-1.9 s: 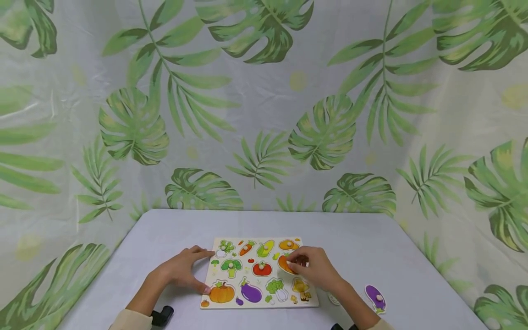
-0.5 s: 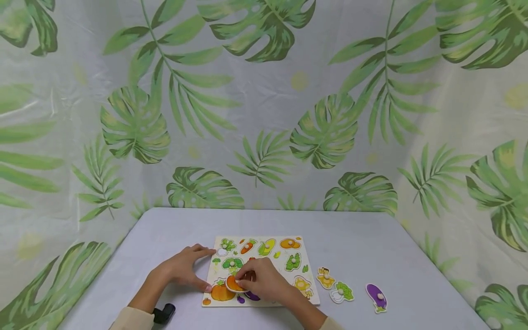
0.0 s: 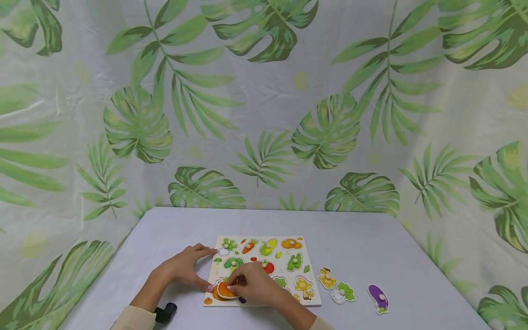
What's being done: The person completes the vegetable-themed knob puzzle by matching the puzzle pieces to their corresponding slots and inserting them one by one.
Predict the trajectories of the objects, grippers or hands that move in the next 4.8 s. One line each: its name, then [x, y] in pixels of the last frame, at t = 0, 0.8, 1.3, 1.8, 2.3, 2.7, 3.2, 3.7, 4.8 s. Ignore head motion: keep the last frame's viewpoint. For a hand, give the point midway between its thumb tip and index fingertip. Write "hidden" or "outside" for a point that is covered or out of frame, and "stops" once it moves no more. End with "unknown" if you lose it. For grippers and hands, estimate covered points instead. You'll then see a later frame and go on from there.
right hand: [231, 285] [224, 288] [226, 288] [239, 278] [262, 268] [283, 269] [315, 265] [349, 271] [379, 294]

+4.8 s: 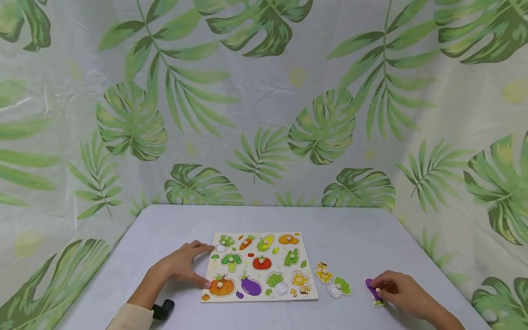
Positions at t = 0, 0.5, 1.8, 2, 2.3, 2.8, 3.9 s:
purple eggplant puzzle piece: [374, 291] [374, 291] [339, 267] [329, 262] [317, 259] [299, 260] [263, 274]
right hand: [375, 288] [377, 291] [339, 265] [331, 262] [318, 259] [300, 259] [265, 273]

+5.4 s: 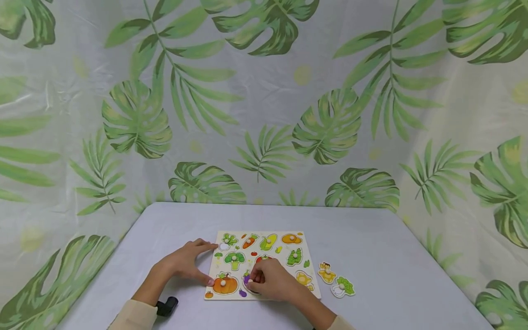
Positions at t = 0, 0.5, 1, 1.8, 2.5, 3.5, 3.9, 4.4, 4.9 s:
green and white cabbage puzzle piece: [342, 287] [342, 287] [342, 287] [342, 287] [342, 287] [344, 288] [343, 286] [344, 275] [335, 269]
right hand: [253, 283] [254, 283] [261, 275] [287, 263] [323, 264] [341, 285] [343, 283] [344, 273] [335, 266]

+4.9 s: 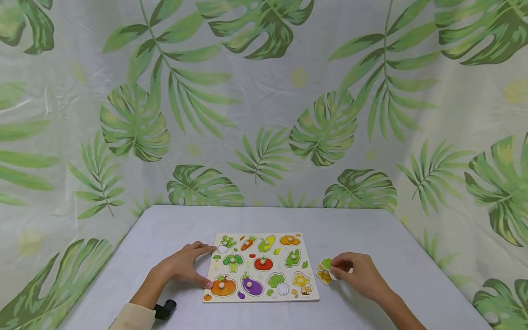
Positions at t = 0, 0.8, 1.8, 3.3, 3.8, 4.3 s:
green and white cabbage puzzle piece: [332, 270] [314, 267] [284, 273] [278, 283] stops
right hand: [332, 267] [315, 264] [287, 271] [280, 282] [280, 282] [285, 275]

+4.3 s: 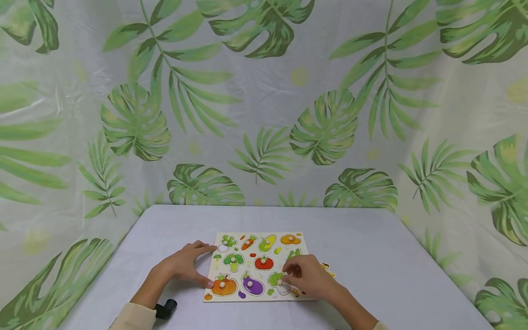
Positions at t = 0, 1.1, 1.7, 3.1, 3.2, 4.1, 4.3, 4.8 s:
yellow mushroom puzzle piece: [328, 271] [328, 271] [326, 273] [328, 268] [329, 267] [317, 268] [312, 269] [304, 275]
right hand: [286, 275] [321, 265] [326, 271] [329, 267] [330, 265] [319, 266] [314, 268] [306, 273]

